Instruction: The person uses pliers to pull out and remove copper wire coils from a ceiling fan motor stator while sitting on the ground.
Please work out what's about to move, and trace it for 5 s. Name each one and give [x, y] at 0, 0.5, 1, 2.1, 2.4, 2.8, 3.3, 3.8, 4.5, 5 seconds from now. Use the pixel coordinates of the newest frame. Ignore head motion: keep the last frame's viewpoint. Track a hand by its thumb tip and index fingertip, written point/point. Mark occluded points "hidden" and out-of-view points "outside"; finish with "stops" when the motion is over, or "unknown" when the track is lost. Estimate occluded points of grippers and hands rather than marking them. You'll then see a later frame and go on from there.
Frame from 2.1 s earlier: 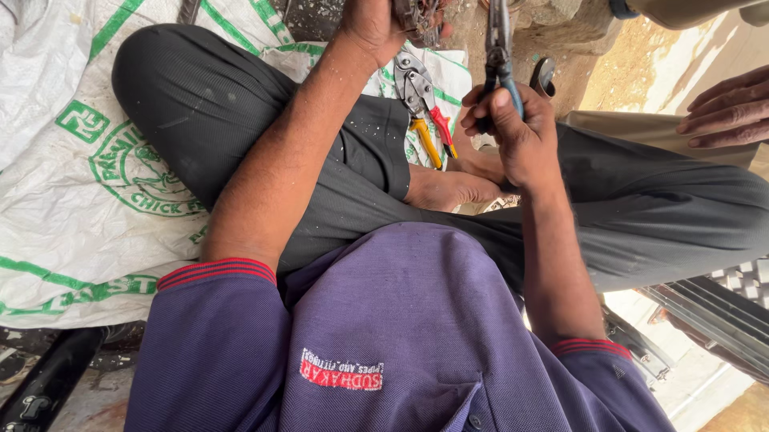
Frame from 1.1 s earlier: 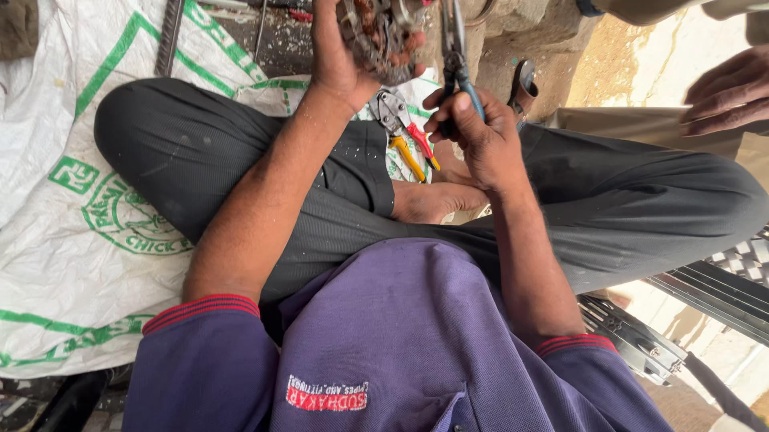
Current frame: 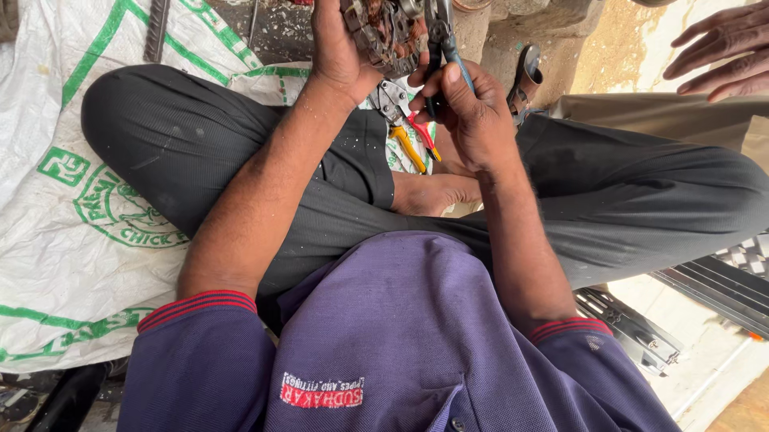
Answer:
ceiling fan stator with copper coils: [384, 30] [370, 14] [384, 10] [384, 3] [384, 2] outside outside [367, 1] outside outside
blue-handled needle-nose pliers: [442, 41] [442, 48] [432, 53] [445, 41] [445, 44] [420, 44] [446, 55] [437, 40] [431, 54] [479, 42]
right hand: [454, 70]/[429, 87] [463, 73]/[440, 97] [437, 87]/[413, 99] [472, 66]/[442, 77] [445, 77]/[439, 107] [408, 90]/[432, 76] [452, 92]/[429, 95] [458, 70]/[428, 86] [427, 108]/[448, 77] [482, 98]/[497, 65]

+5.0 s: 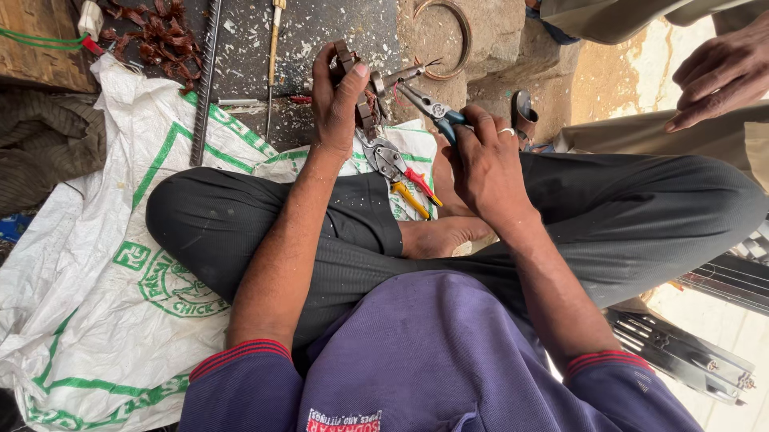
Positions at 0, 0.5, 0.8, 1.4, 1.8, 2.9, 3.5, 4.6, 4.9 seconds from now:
ceiling fan stator with copper coils: [364, 91] [367, 94] [366, 95] [366, 96] [358, 92] [368, 100] [346, 91] [354, 131] [353, 122]
blue-handled needle-nose pliers: [437, 112] [437, 116] [439, 119] [437, 119] [459, 157] [400, 163] [383, 150] [374, 188] [374, 188]
left hand: [358, 75]/[340, 43] [367, 79]/[344, 47] [368, 78]/[343, 49] [370, 83]/[346, 50] [308, 64]/[372, 56] [337, 85]/[372, 47] [306, 68]/[351, 48] [339, 95]/[360, 78] [340, 94]/[361, 76]
right hand: [451, 152]/[456, 125] [450, 155]/[455, 128] [452, 158]/[456, 132] [453, 158]/[456, 133] [485, 180]/[450, 185] [402, 190]/[404, 166] [396, 171]/[394, 195] [414, 125]/[425, 103] [427, 118]/[425, 118]

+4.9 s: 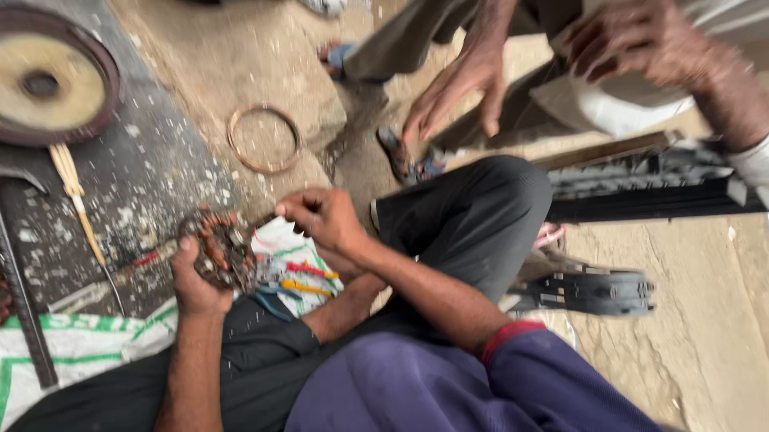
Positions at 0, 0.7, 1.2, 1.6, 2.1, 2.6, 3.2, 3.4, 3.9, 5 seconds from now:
ceiling fan stator with copper coils: [221, 250] [232, 239] [249, 239] [232, 237] [233, 238] [241, 240] [222, 243] [217, 243] [231, 242] [244, 244]
left hand: [188, 240]/[209, 208] [196, 235]/[234, 216] [222, 235]/[222, 205] [197, 236]/[218, 210] [196, 238]/[220, 212] [209, 236]/[211, 208] [182, 248]/[227, 215] [170, 249]/[222, 218] [188, 244]/[231, 214] [212, 238]/[241, 215]
right hand: [281, 210]/[283, 208] [303, 202]/[298, 201] [296, 208]/[296, 213] [317, 281]/[307, 261] [295, 250]/[294, 228] [290, 218]/[292, 214] [295, 221]/[296, 221] [312, 270]/[306, 250] [297, 199]/[296, 192] [290, 202]/[298, 207]

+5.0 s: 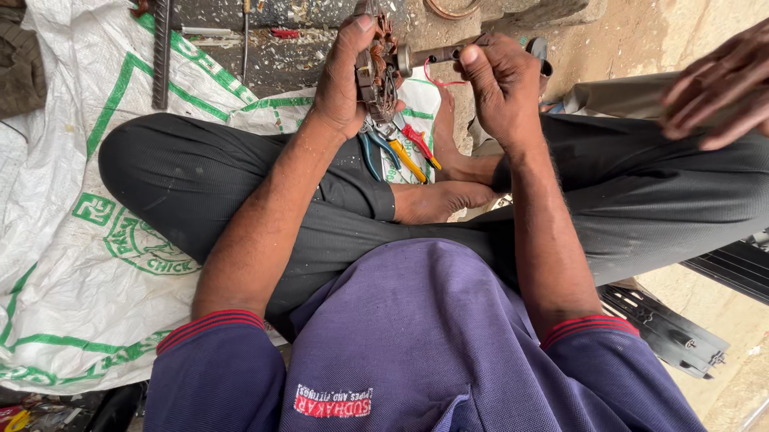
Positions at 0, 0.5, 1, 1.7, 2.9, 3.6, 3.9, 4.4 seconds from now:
ceiling fan stator with copper coils: [380, 64] [386, 65] [382, 61] [379, 52] [390, 63] [386, 71] [368, 58] [361, 62]
left hand: [362, 31]/[392, 27] [369, 32]/[395, 13] [357, 27]/[401, 32] [393, 57]/outside [391, 64]/outside [381, 64]/[388, 4] [369, 48]/outside [352, 34]/[373, 18]
right hand: [462, 53]/[457, 64] [490, 26]/[474, 38] [488, 20]/[487, 38] [418, 75]/[403, 89] [417, 89]/[411, 89] [405, 101]/[402, 108] [397, 93]/[395, 88] [381, 91]/[383, 88]

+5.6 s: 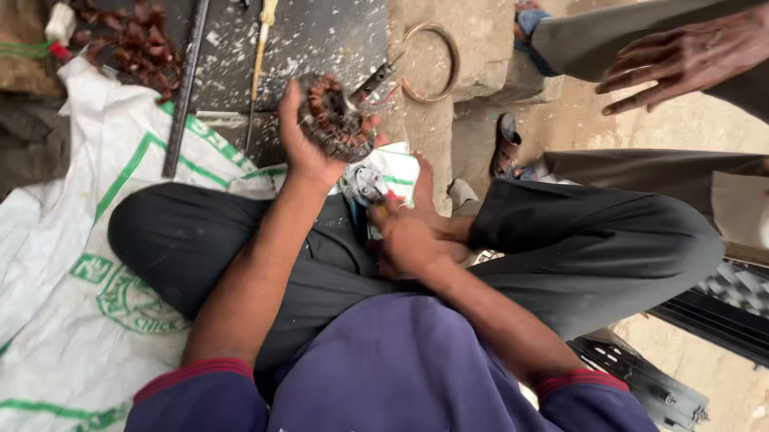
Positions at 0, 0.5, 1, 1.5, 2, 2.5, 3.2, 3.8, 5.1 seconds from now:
ceiling fan stator with copper coils: [335, 118] [301, 133] [304, 136] [310, 137] [334, 143] [339, 146] [328, 140] [336, 144] [337, 147]
blue-handled needle-nose pliers: [356, 209] [348, 208] [360, 198] [358, 208] [359, 169] [364, 175] [374, 162] [370, 169] [375, 189]
left hand: [283, 95]/[326, 91] [255, 106]/[296, 94] [260, 112]/[292, 108] [255, 115]/[316, 88] [306, 127]/[326, 101] [336, 137]/[323, 101] [295, 117]/[328, 109] [317, 127]/[319, 117] [300, 131]/[334, 103]
right hand: [379, 243]/[376, 212] [343, 249]/[342, 238] [361, 207]/[362, 198] [394, 228]/[381, 229] [382, 190]/[390, 176] [368, 191]/[390, 191] [382, 190]/[393, 189] [390, 193]/[395, 178] [380, 211]/[393, 227]

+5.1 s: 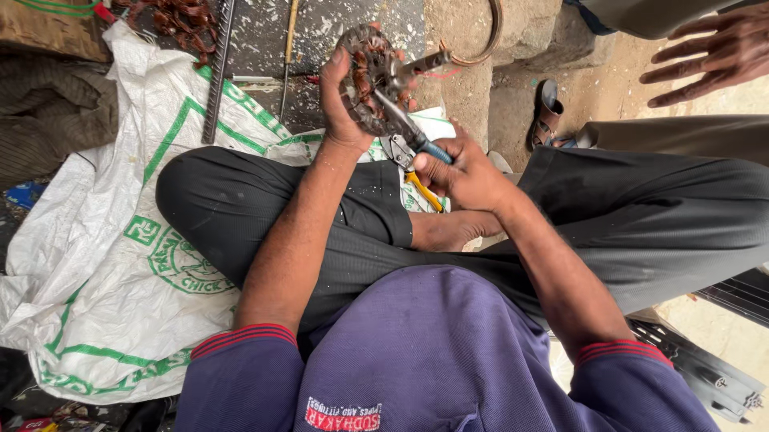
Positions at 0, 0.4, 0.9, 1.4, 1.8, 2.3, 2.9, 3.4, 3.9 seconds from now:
ceiling fan stator with copper coils: [375, 80] [372, 80] [378, 86] [376, 82] [376, 75] [379, 79] [386, 91] [386, 93] [384, 83]
blue-handled needle-nose pliers: [416, 136] [410, 131] [425, 141] [417, 156] [438, 116] [418, 100] [424, 118] [424, 136] [434, 119]
left hand: [335, 56]/[376, 25] [342, 51]/[391, 42] [359, 70]/[379, 34] [356, 54]/[388, 39] [332, 45]/[379, 35] [352, 55]/[368, 48] [373, 68]/[368, 49] [364, 68]/[398, 37] [358, 54]/[396, 51]
right hand: [414, 161]/[425, 180] [408, 157]/[423, 164] [423, 157]/[433, 166] [419, 180]/[436, 185] [446, 148]/[454, 132] [438, 135]/[447, 115] [424, 148]/[442, 147] [437, 153]/[425, 168] [446, 152]/[453, 131]

